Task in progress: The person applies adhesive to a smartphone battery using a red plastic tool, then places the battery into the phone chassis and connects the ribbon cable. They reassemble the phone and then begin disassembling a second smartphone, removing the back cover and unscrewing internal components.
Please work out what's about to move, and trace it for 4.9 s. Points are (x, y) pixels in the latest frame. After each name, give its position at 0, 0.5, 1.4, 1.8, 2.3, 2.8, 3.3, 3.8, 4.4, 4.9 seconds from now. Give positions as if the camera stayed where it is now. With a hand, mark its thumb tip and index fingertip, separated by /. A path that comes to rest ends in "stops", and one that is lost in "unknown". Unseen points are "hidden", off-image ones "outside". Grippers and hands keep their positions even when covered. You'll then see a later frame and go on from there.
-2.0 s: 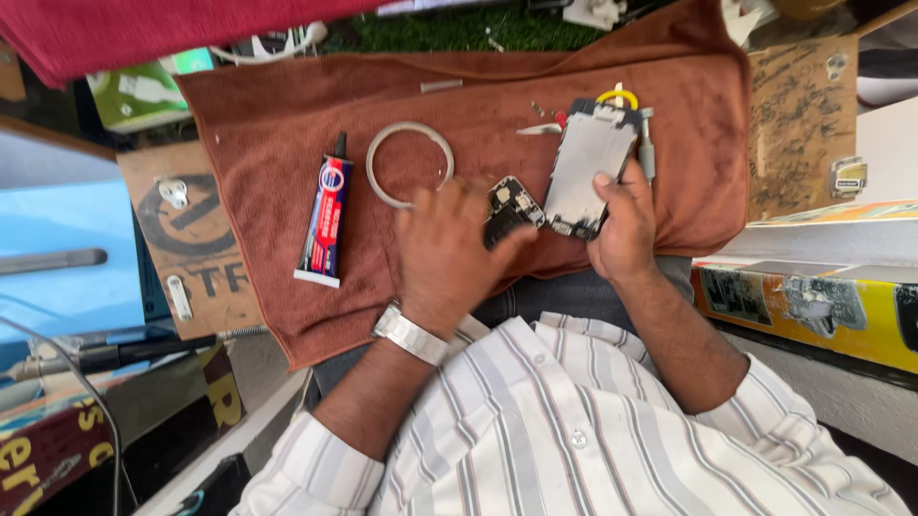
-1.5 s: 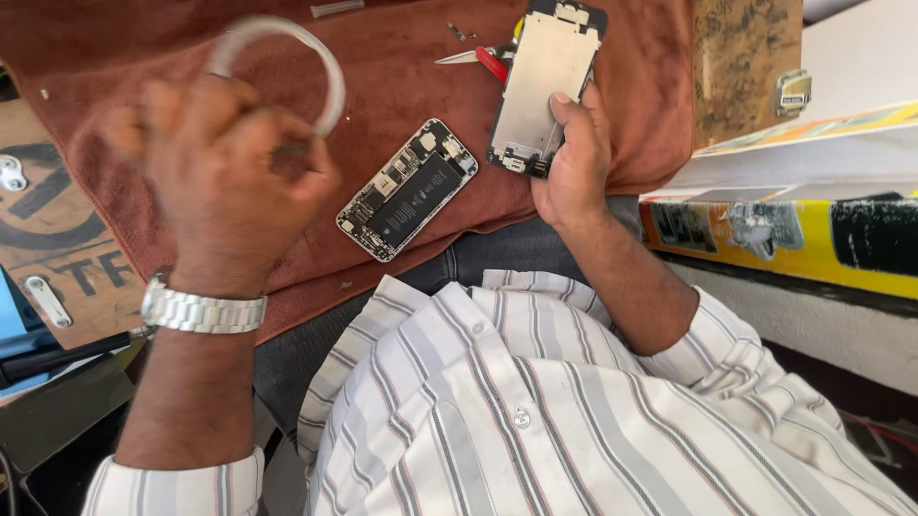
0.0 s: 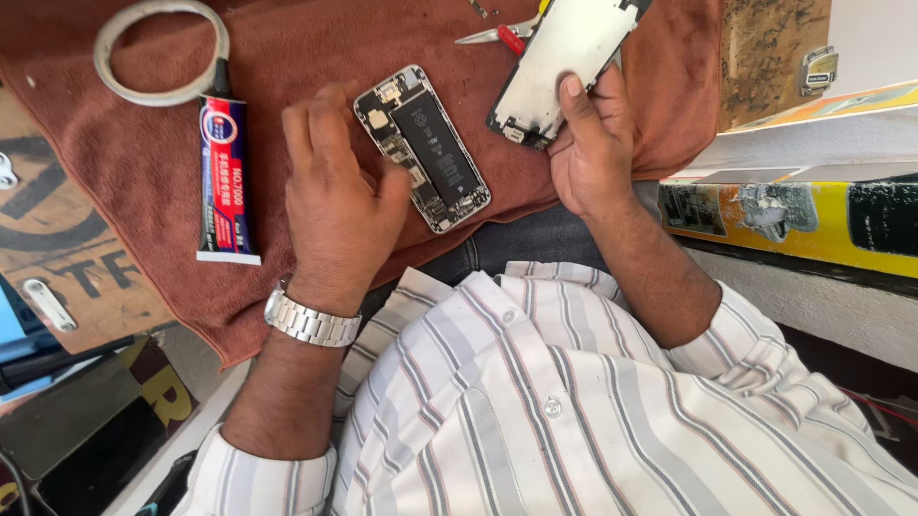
gold smartphone body with battery: (422, 149) (441, 152) stops
smartphone screen with silver backplate: (568, 60) (578, 55) (513, 37) (331, 35) (316, 4) (329, 19) (350, 49) (384, 70) (382, 71) (374, 69)
left hand: (394, 165)/(357, 87) (426, 189)/(435, 105) (378, 142)/(360, 105) (353, 66)/(346, 36) (326, 24)/(324, 13) (331, 30)/(328, 23) (330, 39)/(327, 42) (362, 54)/(363, 114) (357, 56)/(361, 111) (350, 53)/(358, 105)
right hand: (574, 85)/(568, 46) (599, 79)/(587, 43) (539, 74)/(510, 43) (425, 72)/(404, 18) (436, 84)/(410, 61) (429, 89)/(414, 59) (418, 105)/(420, 93) (415, 104)/(414, 96) (423, 104)/(403, 96) (429, 115)/(406, 100)

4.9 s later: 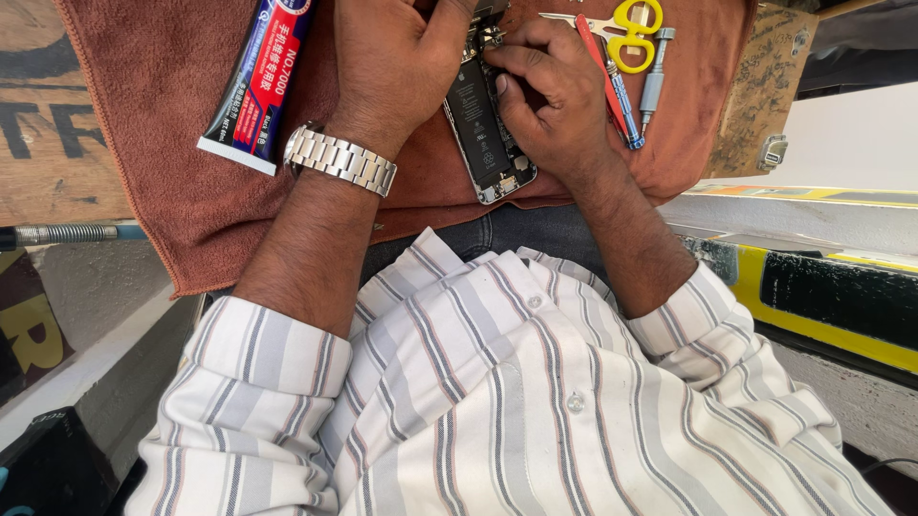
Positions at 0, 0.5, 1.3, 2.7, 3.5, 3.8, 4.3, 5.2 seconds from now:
smartphone screen with silver backplate: (488, 9) (490, 10) outside (494, 5) outside outside (513, 3) (541, 77)
left hand: outside/(449, 39) outside/(452, 30) outside (493, 9)/(484, 4) (488, 6)/outside (488, 5)/outside (494, 21)/outside (467, 75)/(501, 43)
right hand: (504, 80)/(493, 56) (509, 74)/(491, 57) (499, 99)/(502, 28) (501, 94)/(490, 60) (499, 103)/(505, 43) (502, 107)/(498, 59) (502, 105)/(494, 53) (497, 69)/(496, 41)

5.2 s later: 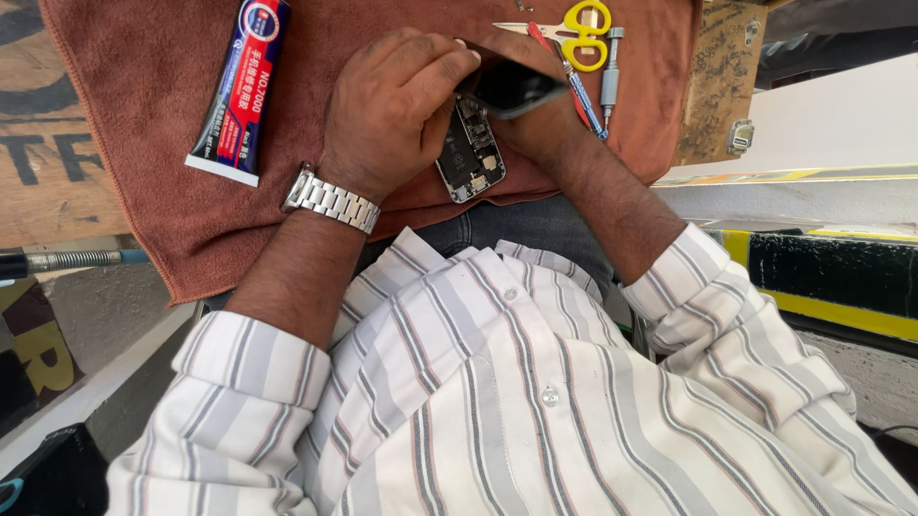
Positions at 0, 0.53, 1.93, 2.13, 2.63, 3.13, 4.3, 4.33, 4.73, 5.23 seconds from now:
smartphone screen with silver backplate: (509, 83) (500, 69) (498, 55) (496, 45) (500, 66) (504, 71) (503, 58) (502, 57) (507, 57) (510, 60)
left hand: (440, 87)/(466, 55) (438, 83)/(462, 56) (448, 69)/(459, 44) (448, 67)/(459, 41) (444, 79)/(465, 49) (449, 81)/(467, 53) stops
right hand: (475, 80)/(470, 54) (501, 89)/(482, 77) (470, 82)/(466, 73) (471, 79)/(469, 72) (485, 83)/(474, 73) (480, 109)/(477, 103) (492, 76)/(491, 74) (492, 76)/(491, 74) stops

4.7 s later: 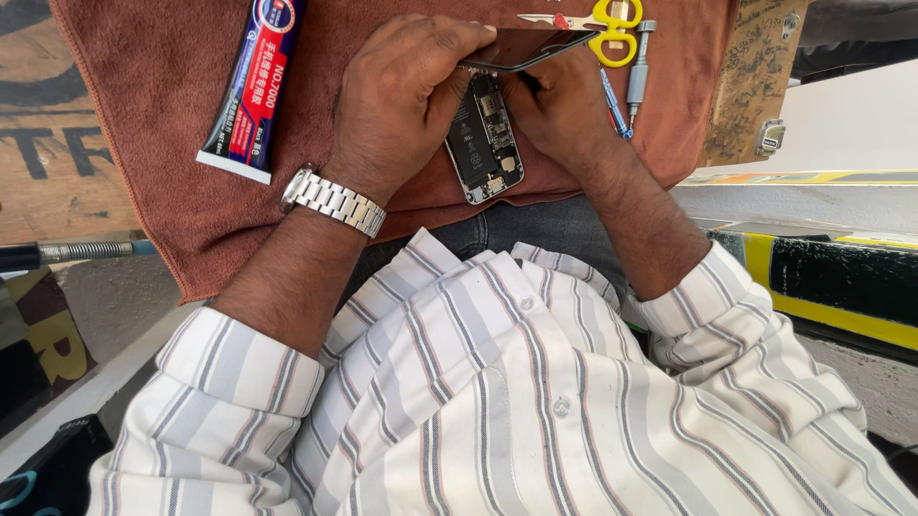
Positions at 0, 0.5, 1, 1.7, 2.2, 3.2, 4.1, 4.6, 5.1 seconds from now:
smartphone screen with silver backplate: (524, 49) (527, 52) (525, 51) (519, 48) (531, 20) (519, 10) (516, 32) (502, 120) (481, 119)
left hand: (465, 66)/(484, 36) (465, 69)/(488, 38) (463, 66)/(482, 36) (463, 68)/(483, 26) (471, 50)/outside (472, 45)/outside (468, 53)/(481, 31) (446, 122)/(486, 67) (421, 88)/(435, 45)
right hand: (503, 72)/(497, 70) (506, 73)/(498, 63) (496, 107)/(485, 73) (503, 110)/(488, 74) (504, 107)/(493, 58) (496, 104)/(489, 57) (501, 108)/(493, 59) (519, 160)/(516, 117) (538, 192)/(504, 125)

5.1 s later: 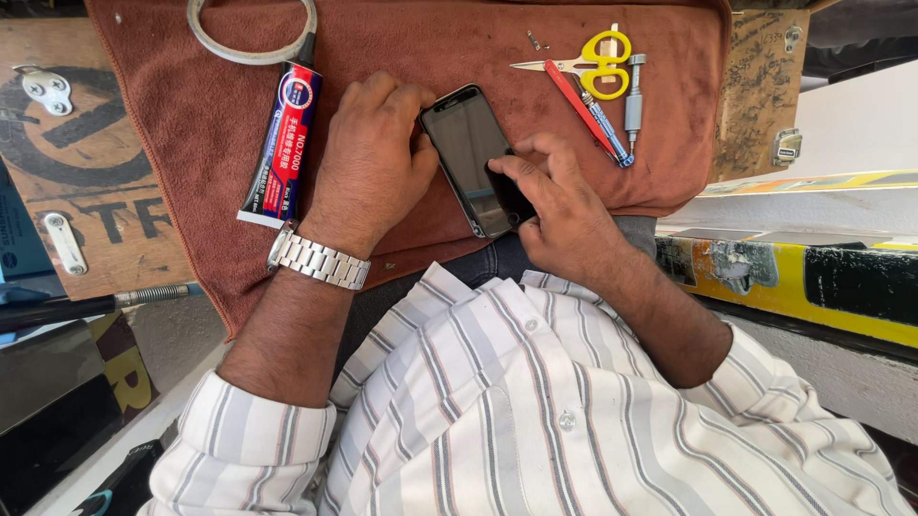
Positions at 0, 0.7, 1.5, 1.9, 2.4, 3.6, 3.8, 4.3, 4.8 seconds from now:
gold smartphone body with battery: (470, 163) (484, 173) (481, 166) (479, 164) (490, 141) (507, 138) (514, 69) (492, 143) (497, 135)
smartphone screen with silver backplate: (476, 159) (485, 169) (485, 162) (484, 159) (496, 142) (516, 139) (528, 63) (501, 141) hidden
left hand: (420, 138)/(429, 101) (431, 131)/(422, 133) (454, 147)/(427, 131) (458, 147)/(428, 129) (478, 143)/(453, 96) (512, 124)/(493, 86) (511, 129)/(459, 40) (489, 151)/(504, 114) (502, 131)/(495, 117)
right hand: (537, 220)/(497, 162) (495, 233)/(497, 165) (489, 229)/(493, 162) (488, 227)/(494, 158) (529, 171)/(514, 111) (526, 133)/(531, 121) (563, 113)/(556, 108) (528, 139)/(537, 103) (517, 133)/(526, 115)

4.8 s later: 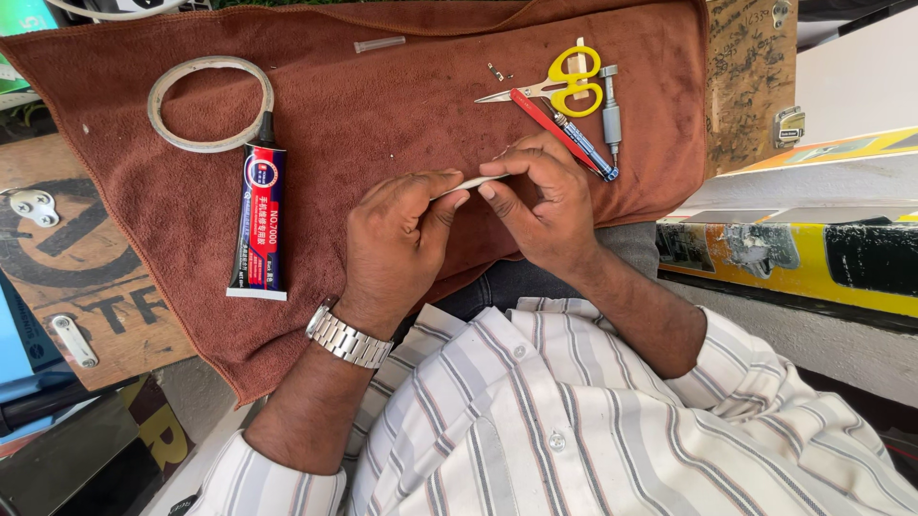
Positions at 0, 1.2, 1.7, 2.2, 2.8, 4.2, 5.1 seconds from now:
gold smartphone body with battery: (468, 186) (527, 213) (533, 207) (389, 157) (372, 200) (364, 176) (356, 171)
left hand: (463, 195)/(455, 182) (529, 243)/(517, 202) (512, 220)/(508, 202) (364, 165)/(377, 137) (358, 174)/(382, 183) (352, 157)/(391, 130) (355, 153)/(377, 127)
right hand: (482, 188)/(488, 169) (558, 214)/(542, 194) (552, 210)/(539, 195) (490, 225)/(487, 199) (489, 225)/(487, 219) (367, 62)/(373, 39) outside

